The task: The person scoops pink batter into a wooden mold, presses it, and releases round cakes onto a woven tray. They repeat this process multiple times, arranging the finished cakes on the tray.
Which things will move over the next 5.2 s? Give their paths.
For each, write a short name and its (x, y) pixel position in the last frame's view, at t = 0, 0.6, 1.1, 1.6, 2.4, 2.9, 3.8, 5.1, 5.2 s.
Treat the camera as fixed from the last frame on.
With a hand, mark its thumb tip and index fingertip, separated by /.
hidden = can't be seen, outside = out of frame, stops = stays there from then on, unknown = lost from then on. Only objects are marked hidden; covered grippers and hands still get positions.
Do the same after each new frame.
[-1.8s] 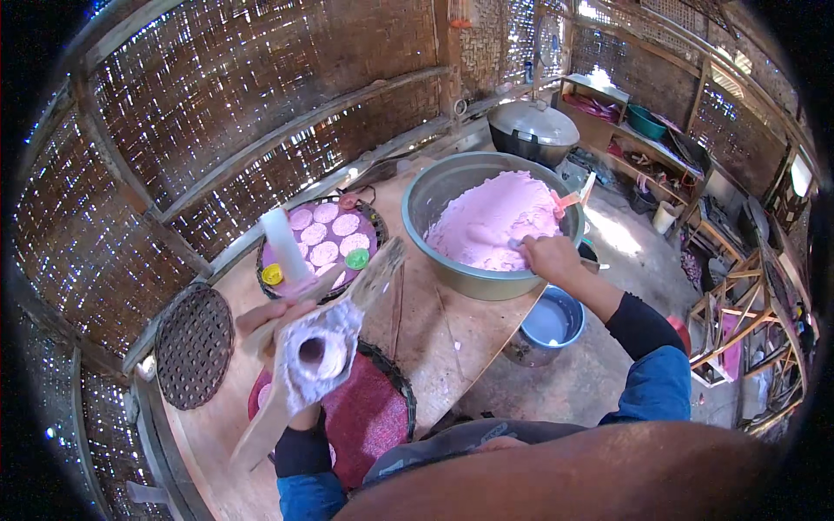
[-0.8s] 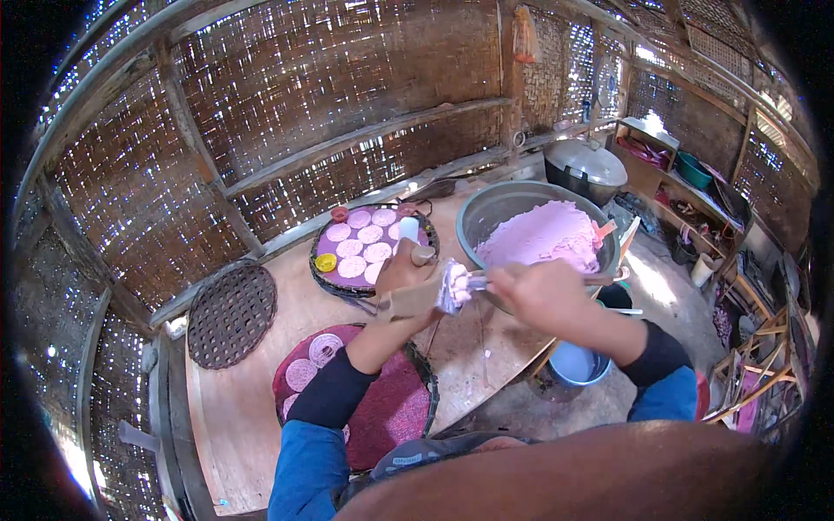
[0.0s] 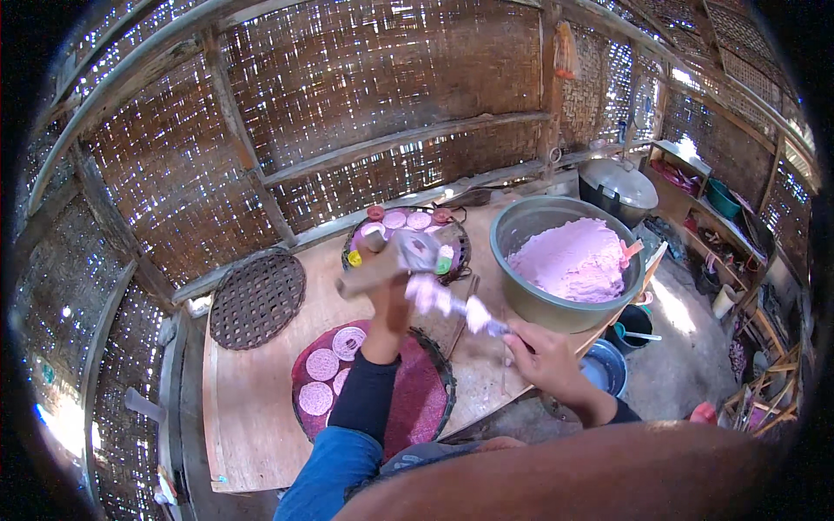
wooden press mold with brass barrel: (412, 254) (296, 320) (322, 382) (382, 399) (350, 318) (346, 323) (293, 324) (254, 380) (256, 386)
wooden plunger with white piston: (374, 242) (388, 369) (391, 344) (380, 369) (360, 294) (355, 303) (309, 292) (239, 351) (241, 356)
long batter spatula: (487, 324) (591, 284) stops
small white ring mold: (349, 343) (349, 343) (349, 343) (349, 343) (349, 343) (349, 343) (349, 343) (394, 407) (393, 422)
left hand: (405, 253)/(403, 239) (307, 318)/(333, 300) (357, 393)/(339, 376) (392, 411)/(387, 387) (285, 272)/(296, 271) (284, 286)/(292, 288) (317, 322)/(303, 306) (270, 377)/(263, 373) (273, 385)/(265, 378)
right hand: (515, 334)/(516, 322) (430, 327)/(356, 360) (378, 363)/(386, 308) (383, 404)/(381, 341) (378, 283)/(387, 310) (373, 297)/(381, 325) (374, 327)/(366, 313) (409, 430)/(392, 381) (409, 444)/(395, 396)

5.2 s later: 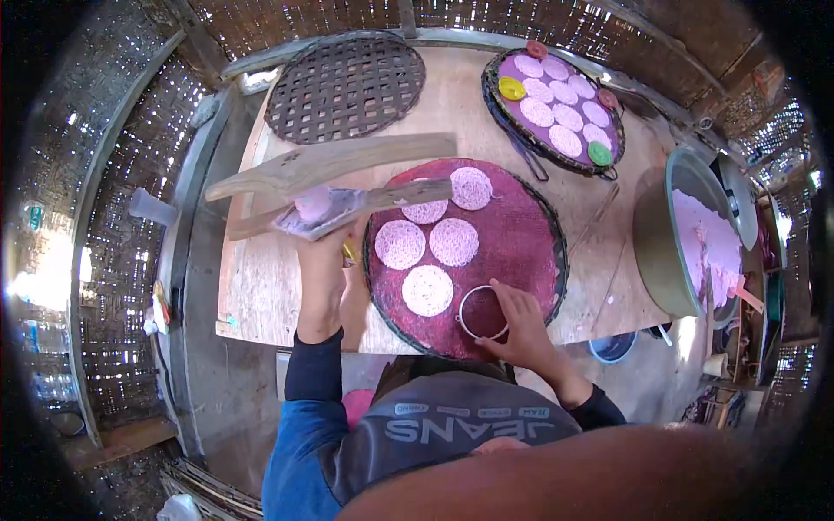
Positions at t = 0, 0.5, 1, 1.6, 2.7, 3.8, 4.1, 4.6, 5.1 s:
wooden press mold with brass barrel: (322, 216) (428, 267) (480, 324) (467, 322) (453, 322) (453, 290) (361, 292) (352, 287) (352, 280)
wooden plunger with white piston: (313, 167) (480, 241) (521, 310) (498, 311) (484, 309) (497, 282) (375, 252) (365, 249) (362, 242)
small white ring mold: (483, 313) (468, 322) stops
left hand: (349, 221)/(340, 207) (466, 289)/(462, 248) (374, 216)/(432, 212) (380, 233)/(400, 249) (369, 229)/(384, 247) (479, 320)/(496, 285) (409, 289)/(399, 255) (393, 281)/(379, 260) (394, 275)/(382, 250)
right hand: (483, 341)/(498, 282) (556, 303)/(516, 271) (559, 313)/(526, 344) (529, 311)/(512, 339) (510, 313)/(525, 354) (526, 302)/(511, 332) (499, 335)/(509, 302) (482, 350)/(495, 312) (465, 350)/(485, 288)

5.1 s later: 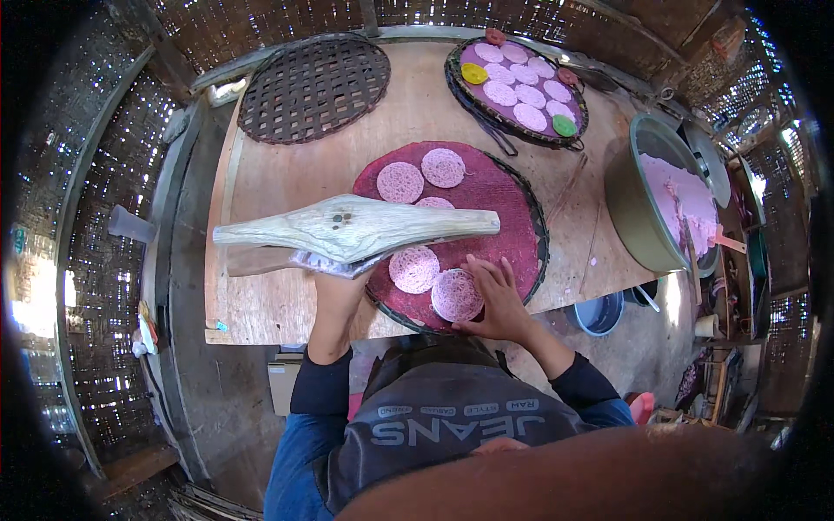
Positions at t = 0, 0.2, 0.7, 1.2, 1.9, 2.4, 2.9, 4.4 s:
right hand: (458, 326)/(470, 261) (459, 328)/(469, 260) (449, 307)/(447, 271) (456, 306)/(452, 275) (461, 328)/(465, 264) (450, 326)/(448, 266) (460, 326)/(469, 260) (465, 318)/(456, 254)

